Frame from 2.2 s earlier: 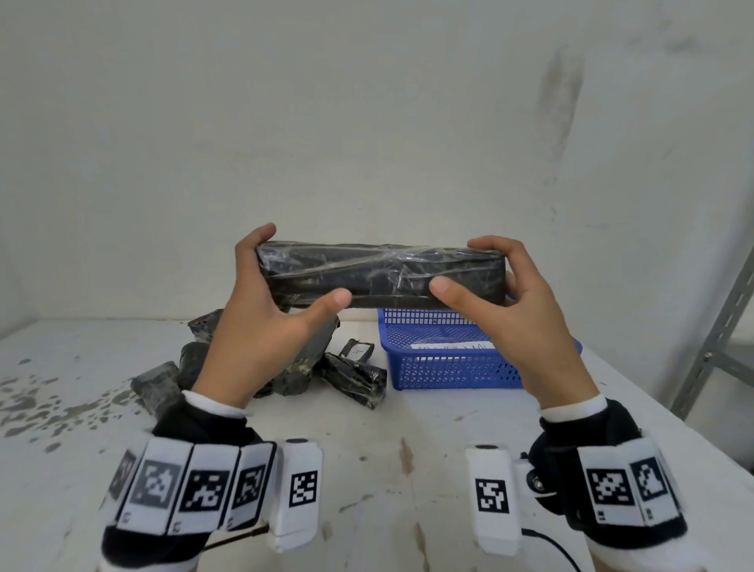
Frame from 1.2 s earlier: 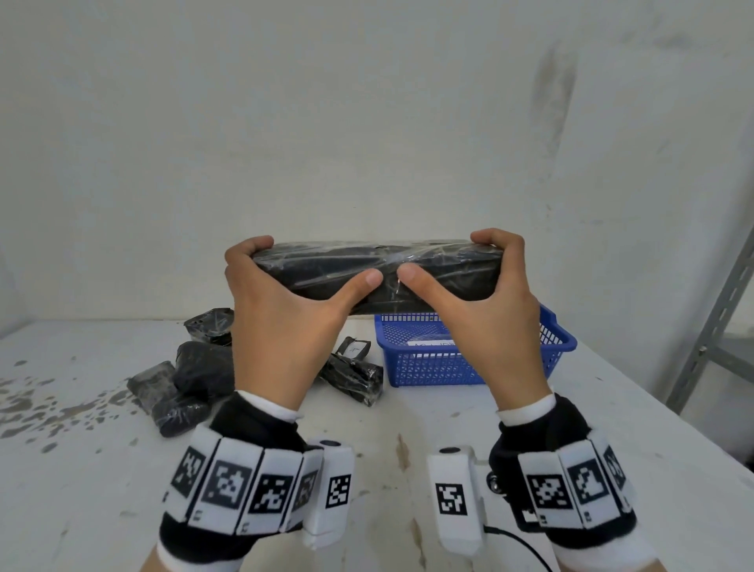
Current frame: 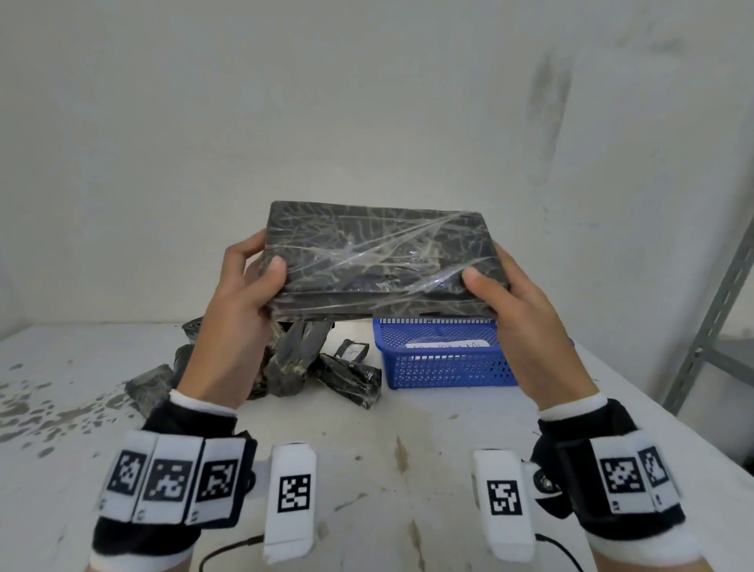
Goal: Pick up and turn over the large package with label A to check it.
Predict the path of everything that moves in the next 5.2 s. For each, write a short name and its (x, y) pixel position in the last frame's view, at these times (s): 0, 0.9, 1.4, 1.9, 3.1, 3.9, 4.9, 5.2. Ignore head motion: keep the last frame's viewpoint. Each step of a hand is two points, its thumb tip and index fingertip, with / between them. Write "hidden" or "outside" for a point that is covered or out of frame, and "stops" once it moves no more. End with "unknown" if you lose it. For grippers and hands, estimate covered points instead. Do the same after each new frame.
large black plastic-wrapped package labeled A: (382, 259) (383, 255) (384, 259) (391, 255) (375, 271) (378, 286) stops
left hand: (279, 265)/(282, 239) (363, 299)/(289, 223) (380, 297)/(284, 241) (301, 257)/(279, 231) (275, 243)/(252, 209) (372, 291)/(273, 233) (308, 240)/(258, 215) (234, 233)/(259, 225)
right hand: (466, 271)/(464, 237) (426, 302)/(476, 231) (415, 294)/(483, 223) (468, 261)/(497, 218) (462, 251)/(482, 234) (398, 292)/(497, 218) (479, 236)/(491, 201) (491, 231)/(488, 204)

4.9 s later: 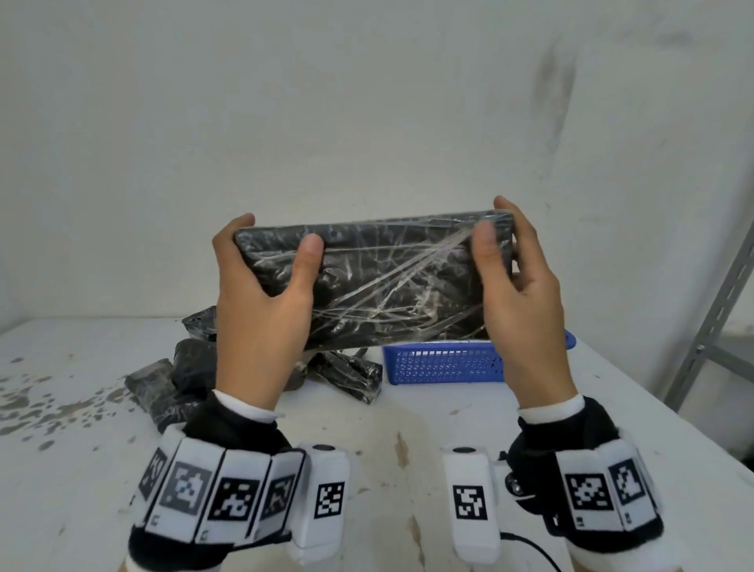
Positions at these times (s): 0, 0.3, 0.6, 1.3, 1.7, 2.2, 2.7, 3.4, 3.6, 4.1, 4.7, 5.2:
large black plastic-wrapped package labeled A: (379, 281) (379, 285) (375, 291) (382, 299) (387, 285) (385, 275) (377, 276) (372, 278) (374, 277) (380, 264) stops
left hand: (309, 233)/(258, 207) (234, 225)/(259, 218) (256, 224)/(263, 229) (356, 261)/(283, 242) (361, 280)/(277, 231) (376, 290)/(279, 239) (318, 254)/(254, 227) (300, 247)/(258, 235) (338, 270)/(261, 236) (321, 262)/(264, 240) (359, 292)/(277, 238) (319, 262)/(271, 224)
right hand: (483, 229)/(495, 194) (495, 224)/(492, 197) (475, 235)/(487, 204) (408, 279)/(487, 237) (431, 271)/(489, 240) (411, 287)/(489, 225) (446, 266)/(474, 226) (465, 259)/(466, 239) (446, 276)/(467, 240) (433, 277)/(492, 214) (416, 300)/(485, 219) (459, 264)/(492, 213)

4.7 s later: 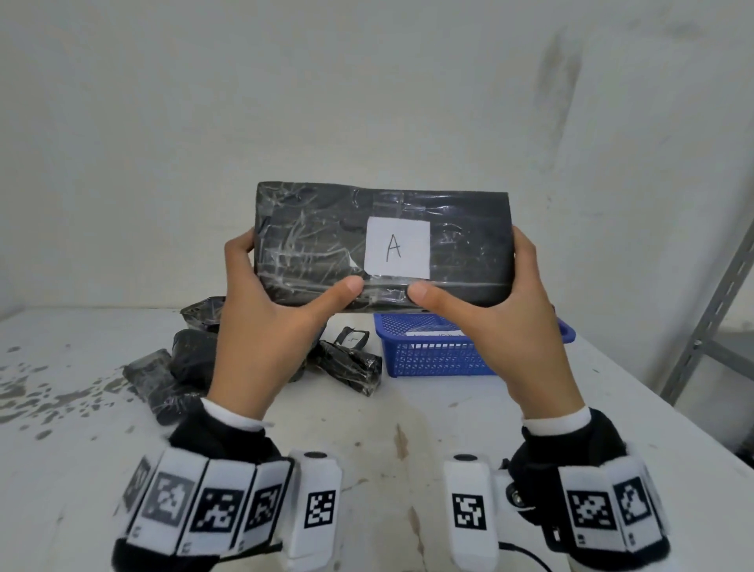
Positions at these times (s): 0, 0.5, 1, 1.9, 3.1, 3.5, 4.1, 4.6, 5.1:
large black plastic-wrapped package labeled A: (384, 248) (382, 248) (380, 267) (386, 276) (389, 314) (388, 300) (402, 254) (397, 272) (396, 280)
left hand: (362, 282)/(279, 226) (321, 251)/(272, 212) (270, 236)/(267, 234) (368, 273)/(281, 233) (356, 277)/(336, 205) (356, 266)/(348, 222) (388, 248)/(367, 197) (353, 256)/(370, 228) (349, 225)/(370, 224)
right hand: (420, 290)/(489, 210) (464, 255)/(497, 203) (479, 254)/(505, 206) (457, 249)/(508, 200) (426, 283)/(424, 232) (433, 263)/(437, 205) (426, 257)/(424, 228) (436, 257)/(426, 251) (409, 280)/(426, 251)

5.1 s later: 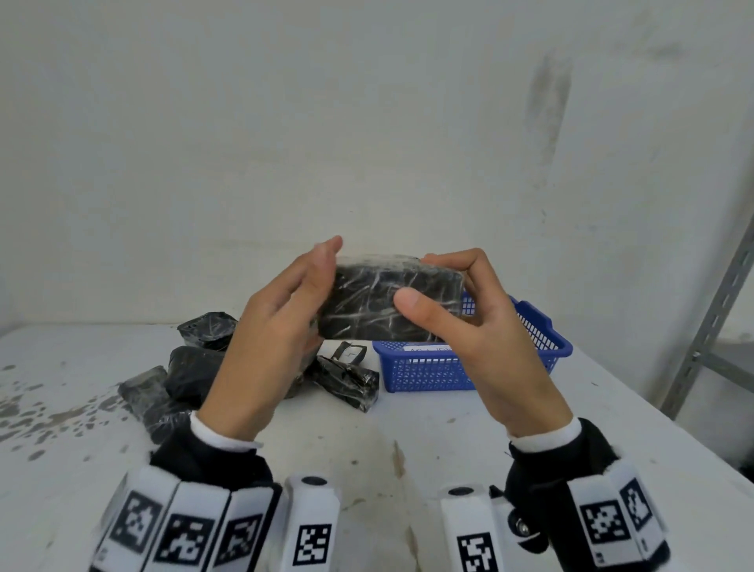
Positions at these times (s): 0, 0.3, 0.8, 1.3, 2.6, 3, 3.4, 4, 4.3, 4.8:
large black plastic-wrapped package labeled A: (389, 300) (373, 296) (381, 257) (377, 251) (377, 283) (378, 294) (375, 301) (374, 301) (371, 306) (370, 289)
left hand: (341, 247)/(363, 245) (335, 303)/(353, 290) (372, 340)/(337, 246) (362, 313)/(330, 260) (364, 288)/(325, 257) (365, 284)/(340, 250) (355, 278)/(329, 246) (357, 273)/(342, 248) (358, 278)/(343, 250) (332, 238)/(352, 242)
right hand: (401, 300)/(418, 270) (410, 310)/(405, 270) (394, 337)/(434, 236) (406, 322)/(436, 238) (402, 296)/(432, 234) (406, 285)/(431, 226) (392, 291)/(408, 244) (394, 289)/(408, 246) (394, 288)/(409, 232) (397, 293)/(411, 221)

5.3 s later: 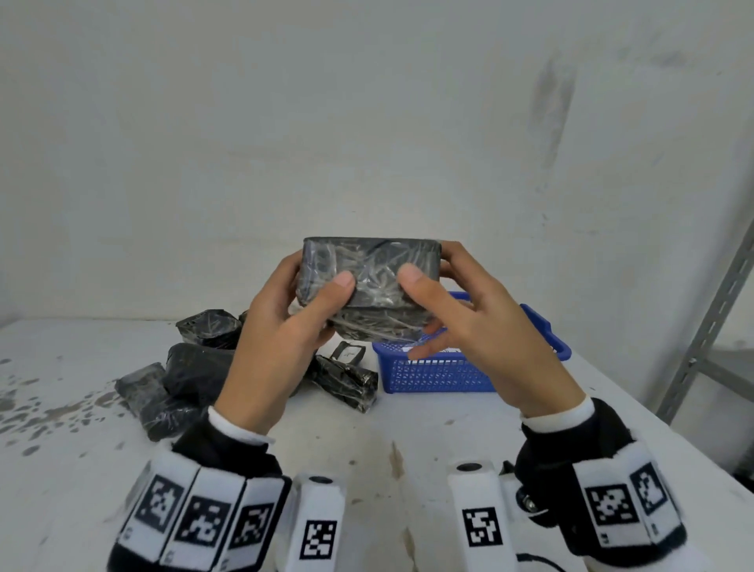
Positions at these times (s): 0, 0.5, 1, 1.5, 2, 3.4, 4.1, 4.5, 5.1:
large black plastic-wrapped package labeled A: (372, 287) (372, 296) (354, 307) (365, 260) (373, 244) (382, 277) (382, 303) (384, 308) (384, 317)
left hand: (365, 278)/(350, 258) (333, 254)/(336, 264) (344, 295)/(362, 301) (359, 322)/(331, 230) (375, 311)/(329, 212) (368, 279)/(331, 207) (365, 269)/(325, 246) (372, 261)/(331, 209) (370, 250)/(338, 228)
right hand: (404, 278)/(398, 256) (389, 276)/(395, 263) (404, 307)/(383, 285) (410, 323)/(415, 253) (388, 322)/(421, 249) (406, 289)/(447, 203) (409, 279)/(440, 237) (413, 274)/(443, 256) (410, 270)/(451, 256)

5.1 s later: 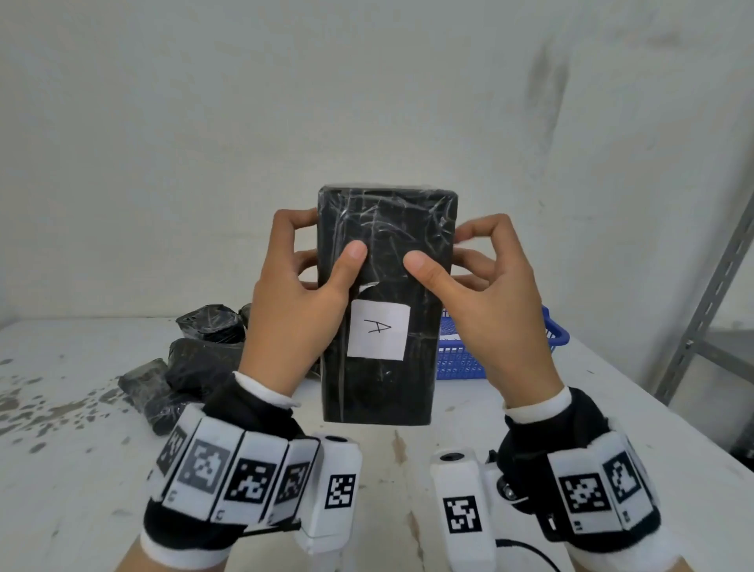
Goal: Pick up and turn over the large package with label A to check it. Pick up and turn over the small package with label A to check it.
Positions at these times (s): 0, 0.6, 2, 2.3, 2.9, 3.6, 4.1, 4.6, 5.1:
large black plastic-wrapped package labeled A: (383, 304) (382, 291) (357, 264) (396, 286) (520, 405) (522, 400) stops
small black plastic-wrapped package: (349, 372) (349, 372) (349, 372) (349, 372) (349, 372) (349, 372) (349, 372) (337, 368) (325, 343)
left hand: (367, 238)/(334, 217) (383, 237)/(358, 206) (344, 253)/(299, 227) (334, 252)/(314, 263) (460, 393)/(454, 416) (462, 395)/(460, 408) (381, 360)/(384, 365) (379, 389)/(341, 344) (330, 334)/(334, 336)
right hand: (408, 257)/(447, 242) (403, 255)/(425, 220) (458, 262)/(476, 223) (468, 319)/(481, 292) (572, 395)/(576, 397) (562, 385)/(568, 390) (501, 358)/(511, 341) (383, 391)/(394, 386) (389, 393)/(392, 386)

